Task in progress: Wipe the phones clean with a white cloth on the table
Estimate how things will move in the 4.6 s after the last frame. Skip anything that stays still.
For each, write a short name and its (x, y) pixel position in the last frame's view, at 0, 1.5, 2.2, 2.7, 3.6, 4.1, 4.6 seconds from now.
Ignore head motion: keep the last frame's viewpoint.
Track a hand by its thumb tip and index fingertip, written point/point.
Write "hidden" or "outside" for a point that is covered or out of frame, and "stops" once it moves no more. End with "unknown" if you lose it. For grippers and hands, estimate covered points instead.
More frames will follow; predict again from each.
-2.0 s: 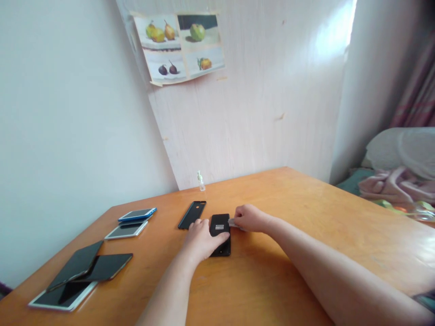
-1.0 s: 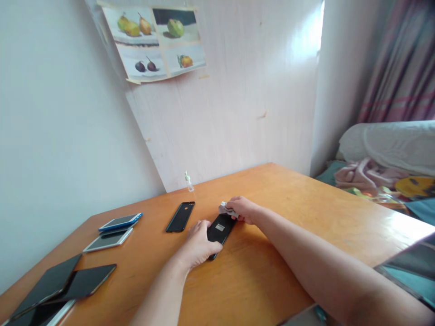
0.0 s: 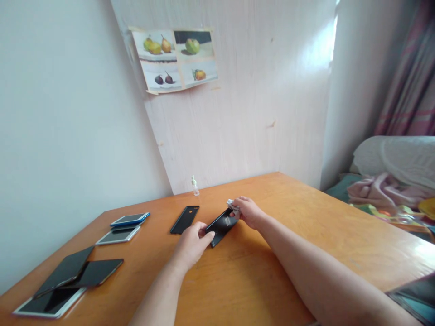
small white cloth: (232, 205) (227, 211) (235, 202) (235, 205) (240, 206) (219, 210) (212, 211)
left hand: (213, 233)/(210, 231) (215, 234)/(214, 241) (215, 234)/(211, 241) (216, 234)/(213, 241) (216, 233)/(212, 241) (215, 229)/(214, 232) (212, 226)/(211, 232)
right hand: (232, 204)/(233, 204) (225, 208)/(229, 214) (235, 199)/(238, 206) (232, 202)/(236, 209) (237, 201)/(237, 209) (220, 218)/(215, 217) (214, 222)/(209, 213)

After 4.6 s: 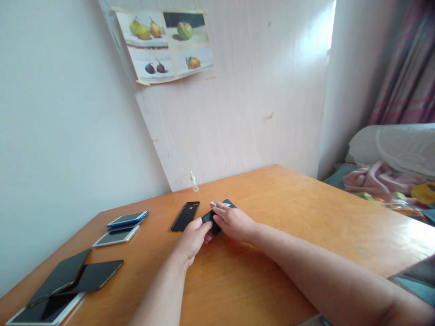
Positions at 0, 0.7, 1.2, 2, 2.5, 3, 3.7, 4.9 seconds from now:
small white cloth: (214, 206) (214, 204) (221, 203) (214, 215) (210, 221) (209, 220) (227, 203) (211, 222)
right hand: (216, 217)/(210, 208) (216, 215)/(210, 214) (220, 212)/(218, 214) (217, 227)/(218, 229) (216, 229)/(219, 233) (214, 228)/(215, 234) (225, 210)/(226, 215) (217, 234)/(218, 236)

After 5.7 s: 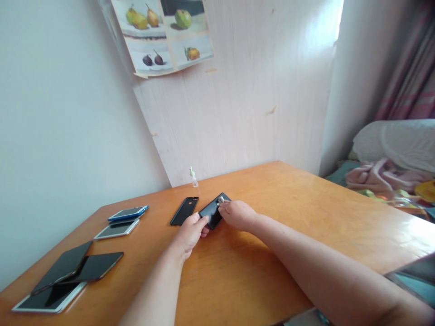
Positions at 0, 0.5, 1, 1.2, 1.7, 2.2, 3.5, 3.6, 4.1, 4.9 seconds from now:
black smartphone: (214, 211) (220, 211) (221, 211) (219, 211) (202, 207) (196, 222) (213, 229) (213, 228) (207, 237) (207, 237)
small white cloth: (222, 201) (233, 190) (239, 197) (238, 205) (229, 214) (219, 225) (235, 216) (236, 212) (228, 217) (209, 214)
left hand: (210, 217)/(209, 222) (214, 220)/(212, 223) (213, 219)/(210, 223) (210, 217)/(206, 220) (187, 207)/(188, 204) (186, 212)/(186, 210) (225, 239)/(218, 214) (225, 239)/(218, 215) (226, 221)/(220, 213) (198, 205)/(200, 213)
right hand: (219, 213)/(221, 217) (232, 194)/(233, 200) (234, 192)/(235, 195) (230, 200)/(231, 200) (212, 209)/(214, 209) (207, 214)/(211, 216) (227, 204)/(229, 205) (227, 202)/(229, 202) (220, 202)/(221, 205) (217, 208)/(218, 206)

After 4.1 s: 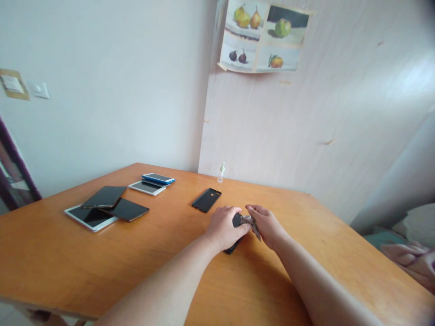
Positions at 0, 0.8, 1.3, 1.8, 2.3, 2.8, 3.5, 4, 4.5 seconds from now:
black smartphone: (236, 231) (236, 231) (236, 231) (238, 228) (237, 225) (238, 222) (238, 219) (235, 220) (234, 220)
small white cloth: (251, 224) (235, 212) (249, 212) (244, 220) (237, 220) (243, 216) hidden hidden hidden
left hand: (248, 227)/(243, 216) (229, 199)/(227, 207) (244, 213)/(237, 218) (238, 239)/(238, 220) (238, 234)/(235, 211) (239, 236)/(227, 208) (227, 233)/(223, 209) (230, 235)/(222, 205) (231, 235)/(222, 205)
right hand: (248, 206)/(245, 209) (245, 210)/(244, 210) (251, 205)/(253, 203) (247, 214)/(247, 214) (240, 227)/(236, 224) (246, 217)/(242, 215) (230, 226)/(224, 223) (229, 225)/(223, 217) (232, 226)/(227, 218)

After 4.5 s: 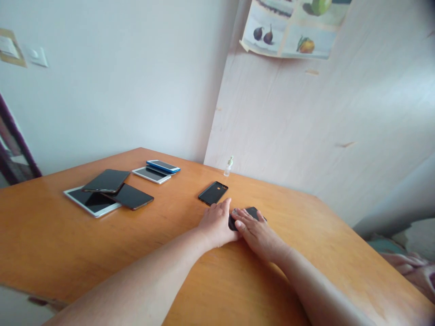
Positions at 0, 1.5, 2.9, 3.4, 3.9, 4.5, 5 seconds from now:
small white cloth: hidden (256, 217) (249, 215) (245, 213) hidden hidden (255, 211)
left hand: (238, 233)/(230, 200) (238, 237)/(234, 209) (237, 236)/(233, 212) (237, 235)/(233, 209) (237, 235)/(230, 200) stops
right hand: (240, 223)/(234, 214) (253, 224)/(249, 222) (248, 221)/(243, 219) (245, 219)/(239, 214) (241, 219)/(235, 212) (249, 217)/(247, 209) (250, 218)/(247, 212)

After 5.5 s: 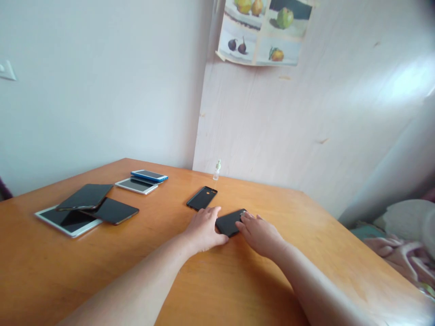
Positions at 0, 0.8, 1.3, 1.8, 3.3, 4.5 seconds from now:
small white cloth: (244, 215) (246, 218) (249, 217) (252, 216) (245, 211) (225, 216)
right hand: (238, 226)/(236, 225) (242, 226)/(241, 230) (245, 228)/(245, 231) (245, 229)/(241, 229) (236, 224)/(234, 224) (226, 229)/(219, 219)

